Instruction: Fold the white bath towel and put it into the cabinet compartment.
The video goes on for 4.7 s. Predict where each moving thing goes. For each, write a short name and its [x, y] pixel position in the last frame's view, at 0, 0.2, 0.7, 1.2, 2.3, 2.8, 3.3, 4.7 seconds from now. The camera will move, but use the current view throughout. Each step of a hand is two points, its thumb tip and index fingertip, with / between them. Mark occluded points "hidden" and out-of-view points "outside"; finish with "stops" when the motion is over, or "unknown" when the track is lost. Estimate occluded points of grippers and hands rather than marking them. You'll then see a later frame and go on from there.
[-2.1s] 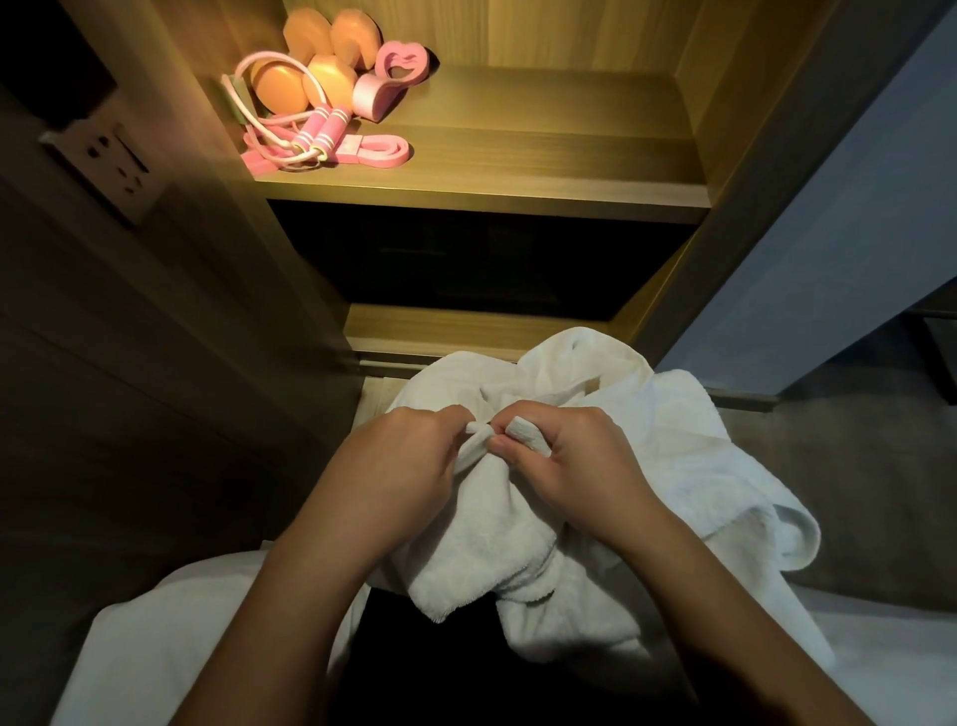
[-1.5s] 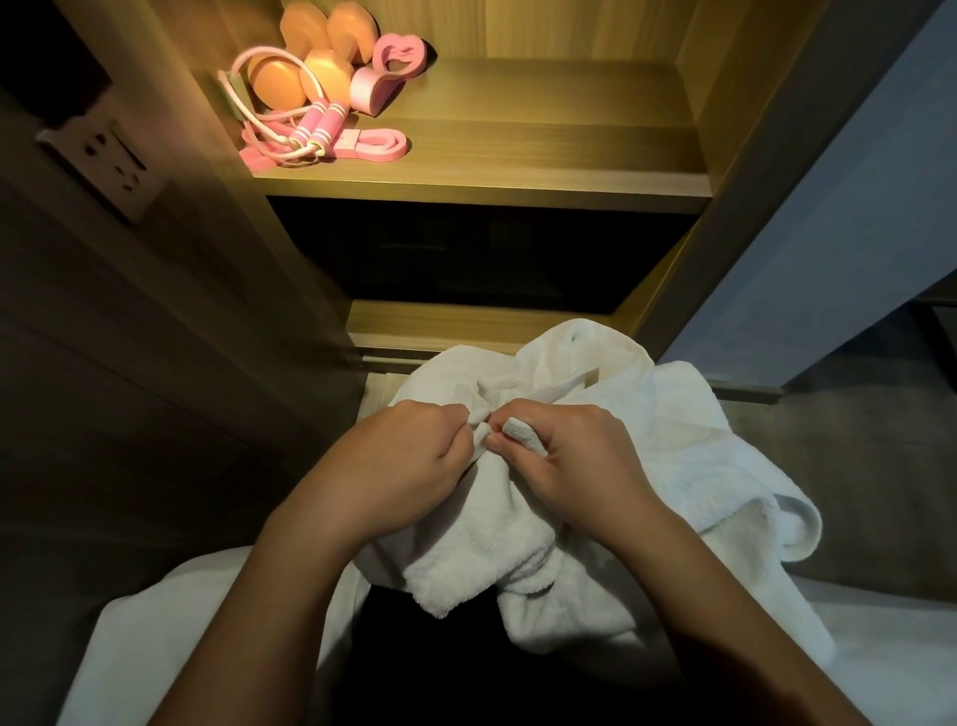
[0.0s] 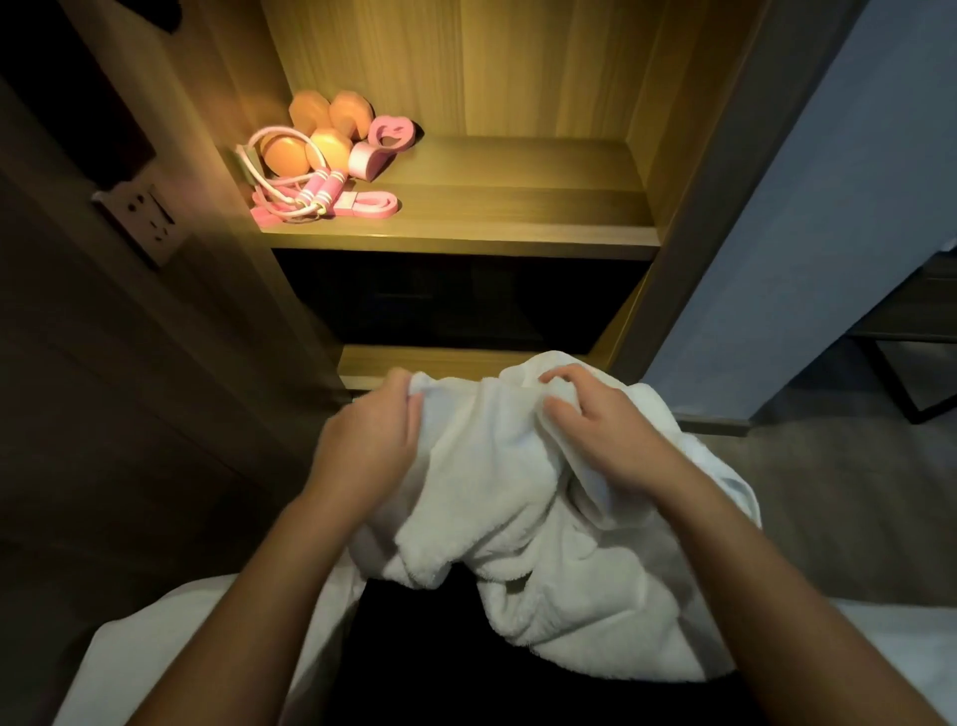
white bath towel with gold logo: [546, 516] [550, 489] [519, 228] [494, 194] [521, 287] [531, 287] [533, 317] [548, 332]
left hand: [418, 381]/[410, 399] [338, 296]/[341, 322] outside outside [518, 1]/[528, 13] [414, 337]/[408, 329] [323, 438]/[328, 418] [537, 148]/[527, 188]
right hand: [547, 393]/[537, 377] [650, 331]/[648, 342] outside outside [538, 45]/[541, 65] outside/[641, 28] [721, 30]/[717, 56] [593, 144]/[575, 158]

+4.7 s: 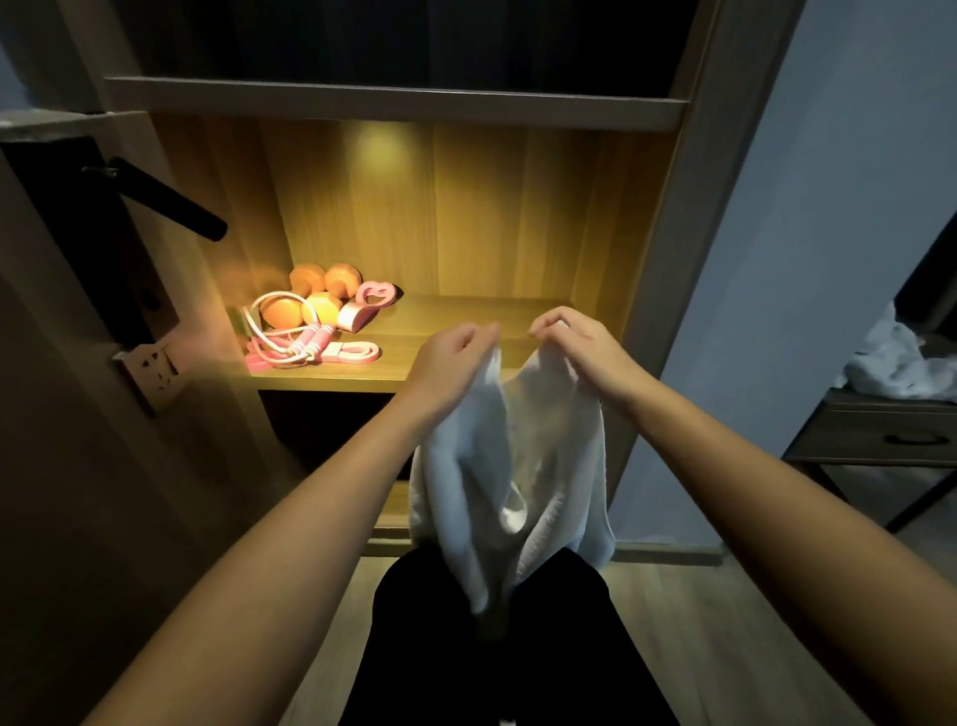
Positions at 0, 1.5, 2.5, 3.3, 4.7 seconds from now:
white bath towel with gold logo: [511, 472] [511, 431] [489, 406] [508, 421] [501, 462]
left hand: [495, 328]/[488, 355] [450, 253]/[449, 279] [433, 185]/[442, 208] [415, 204]/[427, 220] [343, 271]/[332, 256]
right hand: [537, 326]/[524, 335] [646, 497]/[645, 496] [604, 596]/[612, 588] [675, 598]/[678, 601] [683, 275]/[685, 278]

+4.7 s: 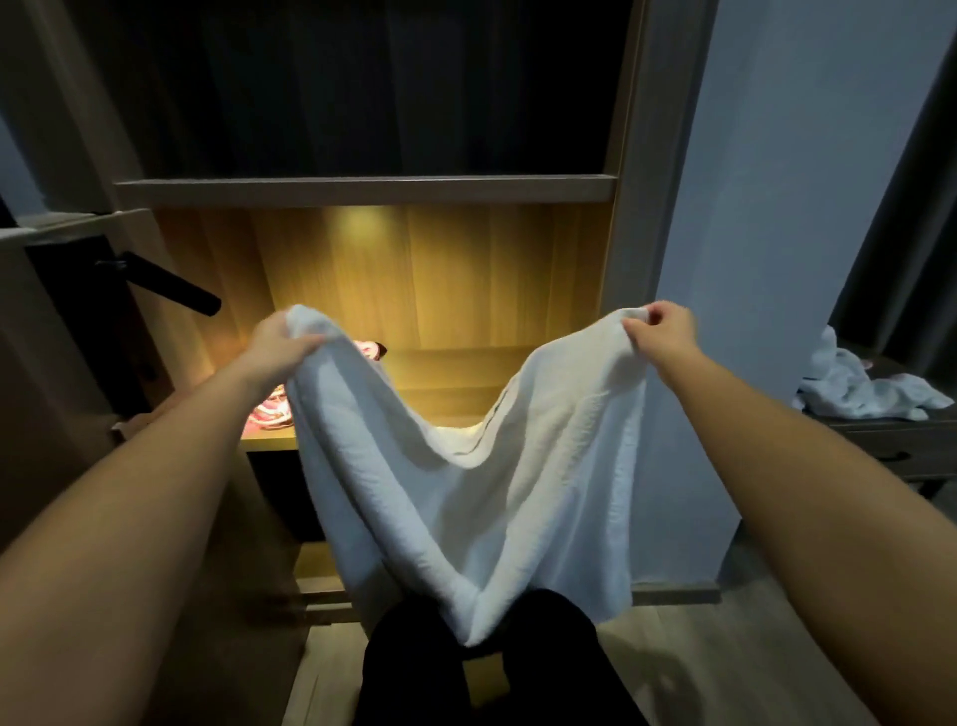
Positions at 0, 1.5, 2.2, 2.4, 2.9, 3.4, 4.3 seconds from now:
white bath towel with gold logo: [478, 501] [491, 490] [503, 564] [494, 567] [491, 571] [519, 579] [503, 617]
left hand: [326, 335]/[316, 322] [374, 247]/[428, 294] [483, 403]/[502, 407] [490, 413]/[489, 401] [479, 441]/[475, 450] [540, 539]/[532, 548] [505, 651]/[477, 625]
right hand: [628, 320]/[631, 322] [541, 288]/[529, 302] [495, 426]/[479, 428] [487, 443]/[477, 440] [485, 461]/[482, 418] [513, 426]/[511, 415] [536, 446]/[536, 437]

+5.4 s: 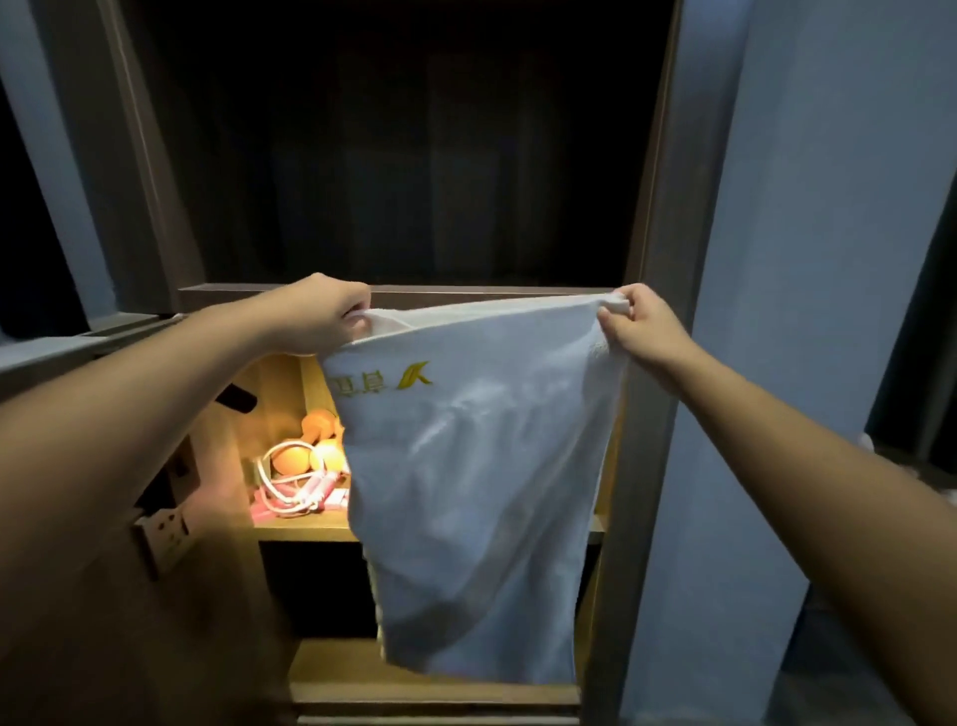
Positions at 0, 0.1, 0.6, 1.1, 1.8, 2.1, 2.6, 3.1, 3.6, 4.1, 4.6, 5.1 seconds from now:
white bath towel with gold logo: [478, 479] [469, 502] [492, 526] [554, 517] [576, 522] [567, 533] [515, 502] [497, 468] [476, 550] [473, 562] [477, 530] [490, 515]
left hand: [374, 322]/[358, 330] [374, 337]/[359, 340] [361, 432]/[367, 418] [407, 471]/[411, 466] [442, 501]/[441, 498] [438, 507]/[437, 493] [392, 375]/[402, 358] [365, 360]/[377, 365] [350, 420]/[355, 427] [352, 446]/[352, 454] [362, 397]/[368, 402] [356, 364]/[370, 370]
right hand: [601, 303]/[606, 302] [584, 323]/[589, 319] [583, 354]/[584, 347] [585, 346]/[583, 340] [615, 341]/[610, 337] [630, 351]/[627, 348] [625, 343]/[624, 343] [612, 352]/[614, 353] [583, 417]/[585, 415] [577, 439]/[580, 438] [591, 393]/[593, 392] [627, 363]/[617, 352]

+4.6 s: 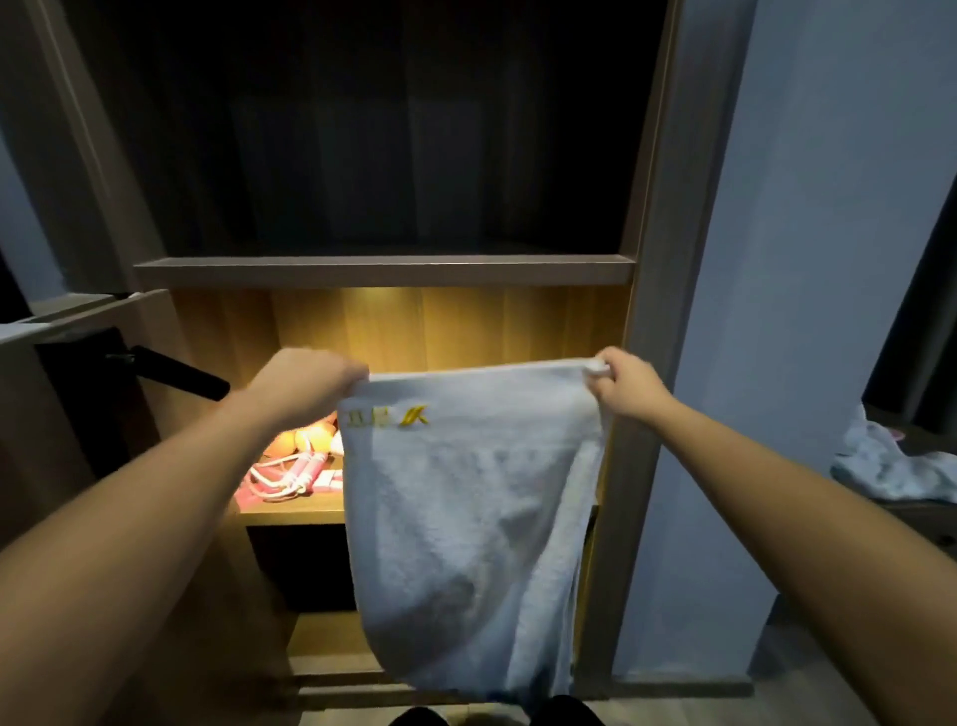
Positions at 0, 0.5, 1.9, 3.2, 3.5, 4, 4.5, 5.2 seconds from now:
white bath towel with gold logo: [471, 516] [484, 501] [497, 463] [489, 446] [492, 473] [491, 483] [485, 485] [485, 466]
left hand: [343, 380]/[350, 386] [333, 345]/[350, 351] [408, 355]/[388, 349] [384, 309]/[388, 318] [388, 347]/[387, 369] [406, 349]/[393, 359] [390, 342]/[397, 344] [369, 328]/[379, 334]
right hand: [588, 369]/[590, 368] [627, 337]/[616, 325] [596, 322]/[597, 320] [600, 311]/[597, 315] [614, 341]/[606, 353] [604, 318]/[604, 327] [576, 330]/[576, 336] [592, 318]/[592, 328]

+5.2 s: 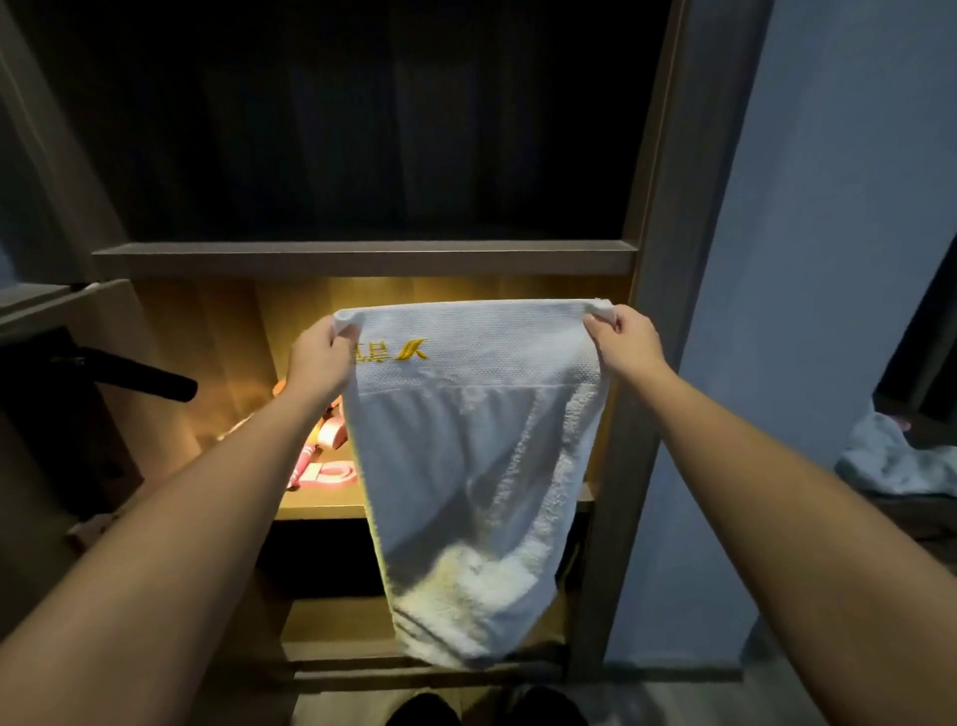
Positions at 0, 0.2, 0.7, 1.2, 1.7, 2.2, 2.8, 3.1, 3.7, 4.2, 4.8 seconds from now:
white bath towel with gold logo: [473, 472] [474, 480] [485, 681] hidden outside outside outside outside outside [481, 688] [482, 652]
left hand: [346, 324]/[358, 329] [343, 342]/[356, 341] [221, 539]/[246, 539] unknown
right hand: [590, 312]/[589, 323] [612, 333]/[607, 340] [714, 517]/[706, 493] unknown

